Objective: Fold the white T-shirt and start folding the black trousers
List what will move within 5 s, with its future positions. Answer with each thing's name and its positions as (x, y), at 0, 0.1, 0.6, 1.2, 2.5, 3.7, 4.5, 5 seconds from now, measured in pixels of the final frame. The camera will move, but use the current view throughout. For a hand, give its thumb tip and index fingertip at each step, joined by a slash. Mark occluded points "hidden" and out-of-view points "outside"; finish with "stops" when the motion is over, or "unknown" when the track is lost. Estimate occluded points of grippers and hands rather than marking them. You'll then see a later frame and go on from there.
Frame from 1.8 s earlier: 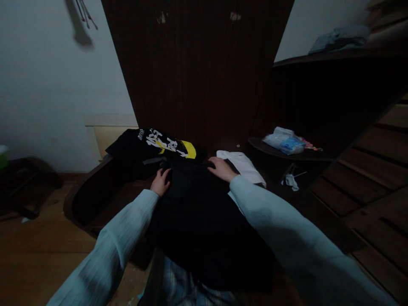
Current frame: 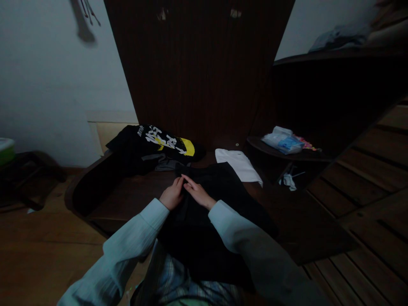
black trousers: (204, 219) (204, 220) (200, 220) (201, 219) (196, 219) (196, 216) (196, 217) (199, 219)
left hand: (182, 193)/(185, 177) (179, 196)/(180, 179) (160, 209)/(157, 206) (174, 213)/(179, 209) (147, 204)/(143, 204) (153, 200)/(151, 194) (161, 195)/(161, 189) (191, 211)/(192, 203)
right hand: (184, 185)/(182, 175) (184, 185)/(180, 180) (175, 196)/(176, 180) (184, 176)/(181, 172) (179, 180)/(183, 169) (184, 174)/(187, 166) (175, 184)/(177, 192) (189, 174)/(193, 167)

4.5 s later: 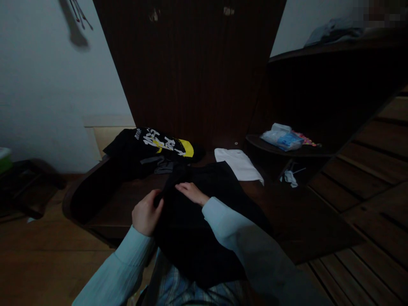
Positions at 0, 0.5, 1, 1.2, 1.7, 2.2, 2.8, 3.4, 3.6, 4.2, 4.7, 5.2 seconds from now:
black trousers: (198, 219) (201, 222) (201, 221) (202, 222) (204, 221) (207, 222) (202, 223) (203, 220) (204, 221) (216, 221) (213, 220) (211, 223)
left hand: (161, 199)/(161, 193) (192, 213)/(193, 205) (185, 223)/(187, 217) (186, 217)/(188, 212) (184, 232)/(189, 226) (199, 221)/(199, 209) (191, 201)/(185, 201) (198, 184)/(199, 178) (204, 190)/(201, 177) (206, 193)/(207, 190) (206, 193)/(212, 190) (203, 190)/(202, 183)
right hand: (175, 186)/(178, 195) (189, 176)/(192, 169) (189, 178)/(192, 169) (183, 179)/(191, 171) (191, 178)/(193, 174) (191, 176)/(189, 172) (189, 183)/(190, 175) (201, 177)/(196, 170) (202, 174)/(199, 170) (234, 180)/(238, 181) (223, 182)/(221, 179) (211, 190)/(208, 188)

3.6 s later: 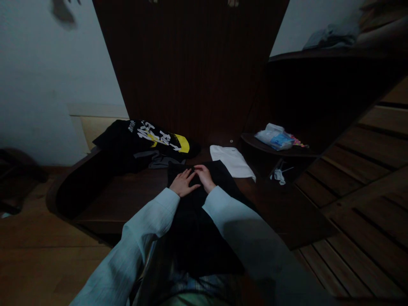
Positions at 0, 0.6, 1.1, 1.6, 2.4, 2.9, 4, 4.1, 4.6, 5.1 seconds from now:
black trousers: (198, 216) (210, 216) (207, 215) (205, 218) (208, 216) (200, 216) (196, 212) stops
left hand: (199, 186)/(196, 174) (201, 189)/(202, 186) (200, 189)/(206, 186) (198, 186)/(197, 179) (193, 181)/(197, 181) (187, 174)/(193, 171) (189, 172)/(191, 171) stops
right hand: (197, 170)/(194, 167) (228, 177)/(232, 177) (218, 179)/(216, 176) (206, 186)/(203, 184) (238, 209)/(234, 203) (225, 238)/(209, 224) (206, 213)/(204, 214) (208, 209)/(206, 213) (211, 231)/(207, 233) (206, 246)/(202, 247)

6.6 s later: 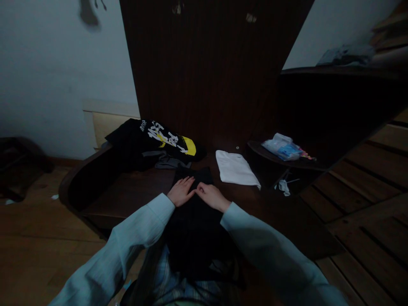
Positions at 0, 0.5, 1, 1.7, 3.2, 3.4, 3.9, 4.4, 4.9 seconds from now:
black trousers: (196, 221) (196, 220) (197, 220) (193, 220) (194, 221) (193, 222) (194, 220) (195, 213) (194, 198)
left hand: (195, 190)/(196, 180) (196, 192)/(197, 179) (189, 182)/(193, 180) (178, 167)/(176, 165) (179, 192)/(181, 184) (179, 192)/(177, 179) (182, 194)/(180, 177) (188, 197)/(188, 179) (177, 177)/(181, 169)
right hand: (196, 190)/(197, 193) (195, 182)/(199, 173) (192, 184)/(189, 178) (187, 191)/(185, 187) (200, 194)/(197, 189) (191, 193)/(197, 195) (187, 188)/(190, 182) (197, 167)/(199, 167) (207, 131)/(211, 127)

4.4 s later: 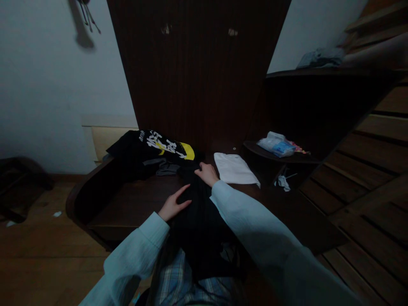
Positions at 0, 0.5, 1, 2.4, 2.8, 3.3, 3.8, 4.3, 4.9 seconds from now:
black trousers: (199, 217) (196, 202) (193, 207) (197, 208) (198, 208) (197, 207) stops
left hand: (191, 201)/(189, 184) (178, 183)/(182, 175) (177, 192)/(181, 189) (181, 195)/(182, 186) (181, 194)/(182, 186) (181, 194)/(183, 190) (177, 198)/(173, 193) (175, 207)/(170, 212) (174, 214)/(172, 215)
right hand: (197, 171)/(198, 171) (203, 136)/(206, 132) (197, 168)/(200, 163) (200, 199)/(185, 197) (193, 201)/(182, 202) (197, 205)/(188, 202) (201, 201)/(195, 203) (198, 206)/(195, 205) (196, 215)/(189, 212)

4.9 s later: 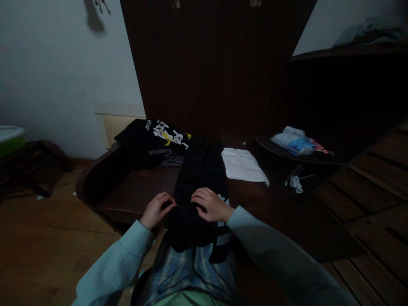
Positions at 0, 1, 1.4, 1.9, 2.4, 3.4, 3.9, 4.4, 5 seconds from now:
left hand: (176, 204)/(174, 205) (169, 197)/(167, 201) (166, 196)/(165, 199) (184, 220)/(178, 221) (170, 220)/(165, 225) (167, 214)/(166, 217) (168, 210)/(168, 213) (159, 207)/(159, 210) (193, 218)/(198, 218)
right hand: (198, 208)/(191, 205) (204, 202)/(199, 209) (206, 199)/(206, 208) (194, 206)/(194, 206) (202, 193)/(199, 195) (202, 189)/(199, 191) stops

